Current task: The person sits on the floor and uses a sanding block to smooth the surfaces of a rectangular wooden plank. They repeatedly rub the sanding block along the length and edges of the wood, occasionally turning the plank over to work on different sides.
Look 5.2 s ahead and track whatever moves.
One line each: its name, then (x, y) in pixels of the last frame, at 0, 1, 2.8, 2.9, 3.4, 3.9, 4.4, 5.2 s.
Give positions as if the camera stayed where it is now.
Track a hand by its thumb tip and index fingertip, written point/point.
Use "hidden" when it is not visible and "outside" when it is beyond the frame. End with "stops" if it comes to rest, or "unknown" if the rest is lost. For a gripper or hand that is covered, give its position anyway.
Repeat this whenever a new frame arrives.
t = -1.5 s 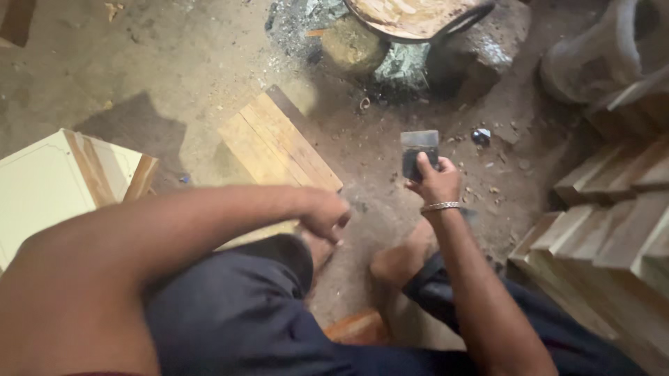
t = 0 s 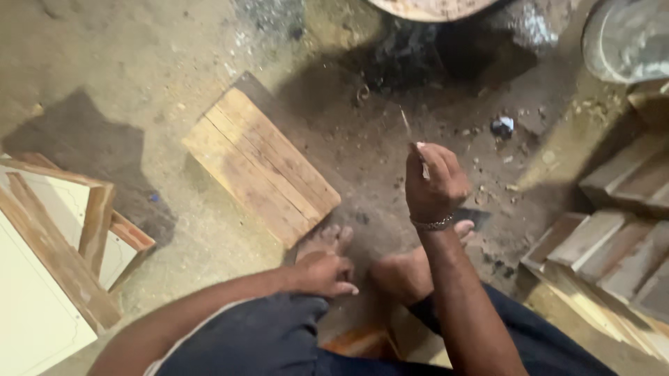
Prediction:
wide black metal scraper: (412, 142) (275, 205) hidden (251, 207) (277, 209) (278, 208) (279, 203) (274, 201)
narrow black metal scraper: (468, 219) hidden hidden hidden (307, 221) (292, 203) (291, 202) (308, 207)
left hand: (355, 296)/(349, 282) (278, 211)/(281, 204) (270, 203)/(243, 197) (261, 210)/(236, 206) (276, 215)/(259, 213) (278, 212)/(259, 208) (277, 210)/(259, 208) (273, 208)/(254, 208)
right hand: (416, 150)/(423, 151) (441, 220)/(444, 201) unknown

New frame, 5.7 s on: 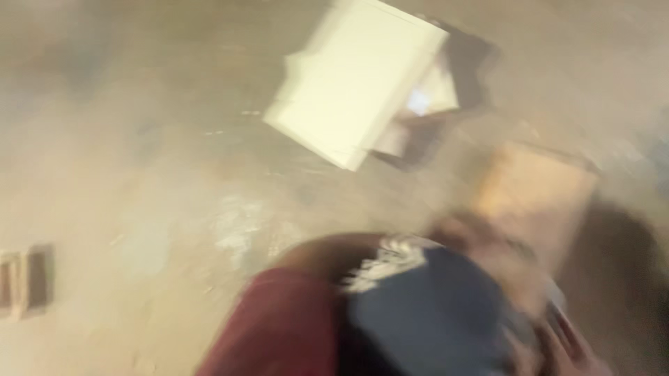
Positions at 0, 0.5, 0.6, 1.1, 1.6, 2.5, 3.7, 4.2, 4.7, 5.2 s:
wide black metal scraper: hidden hidden hidden (453, 241) (460, 244) (454, 252) (424, 188) (430, 189) (484, 237) (571, 268)
narrow black metal scraper: (490, 264) (508, 270) (512, 271) (476, 277) (482, 264) (481, 203) (473, 257) (479, 242) (612, 256) hidden
left hand: (398, 183)/(386, 168) (374, 187)/(360, 170) (393, 200)/(379, 182) (445, 241)/(435, 232) (451, 245)/(443, 233) (449, 249)/(441, 234) (410, 196)/(400, 192) (417, 199)/(407, 194) (460, 246)/(455, 231) (548, 261)/(547, 255)
right hand: (451, 246)/(468, 231) (460, 238)/(475, 226) (469, 254)/(484, 241) (467, 294)/(487, 275) (471, 279)/(485, 265) (486, 220)/(494, 203) (473, 267)/(485, 247) (478, 259)/(492, 240) (590, 270)/(615, 264) (590, 327)/(616, 326)

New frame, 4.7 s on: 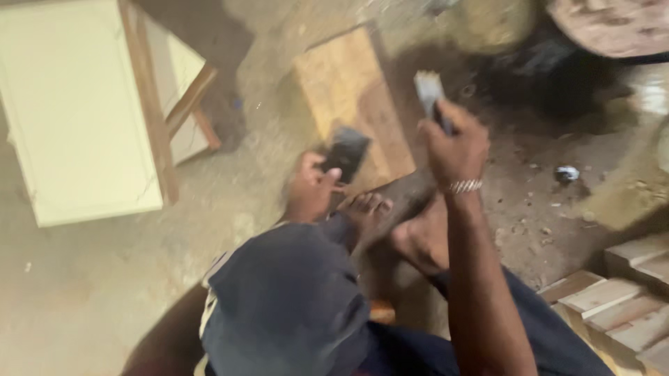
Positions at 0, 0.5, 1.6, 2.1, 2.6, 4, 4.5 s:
wide black metal scraper: (345, 155) (408, 137) hidden hidden (479, 241) outside (460, 197)
narrow black metal scraper: (434, 101) hidden hidden hidden (476, 175) stops
rectangular pale wooden box: hidden hidden hidden hidden hidden (358, 68) (380, 58)
left hand: (331, 177)/(321, 167) (387, 145)/(387, 139) unknown
right hand: (418, 129)/(433, 110) (442, 175)/(462, 158) unknown

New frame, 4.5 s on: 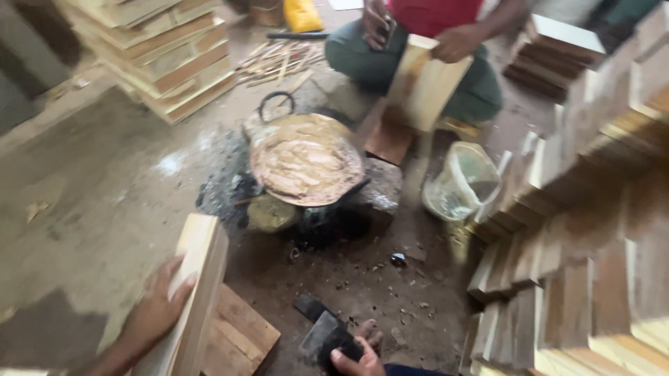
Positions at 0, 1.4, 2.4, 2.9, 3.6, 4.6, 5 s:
wide black metal scraper: (330, 343) (328, 349) (333, 351) (375, 293) (336, 294) (308, 146) (321, 138)
rectangular pale wooden box: (191, 298) (197, 282) (195, 299) (200, 267) (216, 287) (220, 290) (214, 294)
left hand: (187, 282)/(176, 259) (205, 305)/(191, 260) (212, 299)/(194, 256) (198, 347)/(159, 289) (229, 368)/(178, 336) (245, 363)/(200, 337) (240, 364)/(192, 343)
right hand: (338, 353)/(341, 340) (332, 355)/(336, 347) (337, 362)/(345, 338) (381, 311)/(386, 299) (341, 305)/(349, 293) (310, 147)/(310, 141) (319, 136)/(323, 129)

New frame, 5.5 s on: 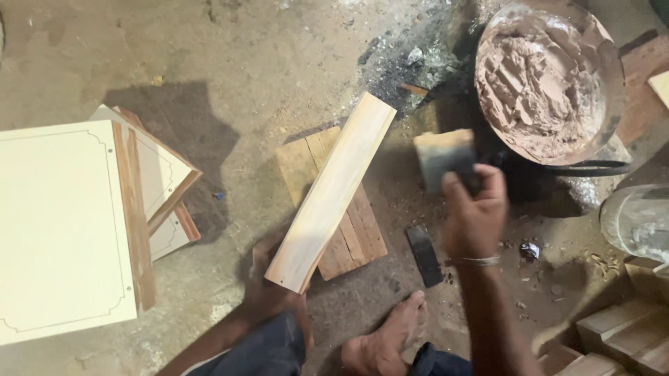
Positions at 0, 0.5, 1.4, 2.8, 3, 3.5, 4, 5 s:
wide black metal scraper: (447, 161) (396, 133) (434, 133) (334, 249) (363, 226) (361, 169) (372, 132) (346, 291)
rectangular pale wooden box: (331, 192) (330, 191) (320, 191) (321, 192) (317, 192) (320, 187) (323, 197) (323, 197)
left hand: (309, 274)/(281, 233) (310, 271)/(296, 242) (319, 275)/(286, 232) (320, 277)/(298, 227) (320, 270)/(297, 224) (318, 268)/(296, 222) (291, 297)/(286, 285) (286, 289)/(280, 285)
right hand: (454, 171)/(468, 164) (399, 148)/(395, 137) (427, 142)/(432, 131) (346, 247)/(330, 238) (376, 229)/(367, 215) (376, 196)/(359, 173) (398, 150)/(378, 130) (364, 299)/(350, 285)

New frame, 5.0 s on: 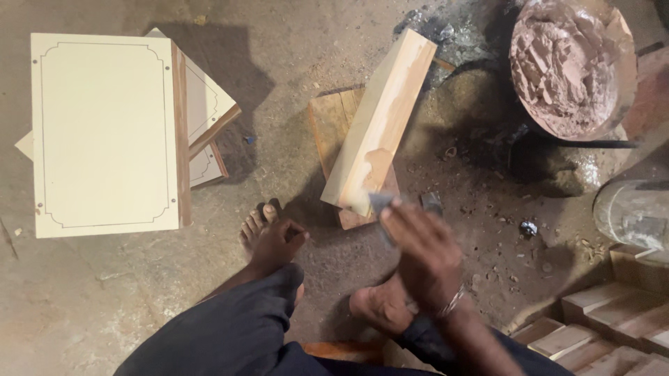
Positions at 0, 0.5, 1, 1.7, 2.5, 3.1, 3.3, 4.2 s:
wide black metal scraper: (385, 212) (367, 202) (369, 224) (373, 227) (465, 244) (494, 250) (481, 248) (453, 141)
rectangular pale wooden box: (380, 123) (380, 123) (380, 123) (380, 123) (411, 114) (381, 141) (372, 151) (360, 157)
left hand: (307, 235)/(301, 231) (306, 232)/(301, 230) (305, 232)/(300, 230) (307, 233)/(303, 231) (370, 111)/(419, 121) (362, 155)/(370, 120) (380, 166)/(372, 125) (299, 228)/(269, 162)
right hand: (400, 220)/(390, 206) (378, 211)/(368, 199) (374, 241)/(359, 223) (380, 238)/(372, 220) (478, 251)/(469, 240) (500, 257)/(503, 245) (484, 255)/(492, 250) (445, 160)/(449, 141)

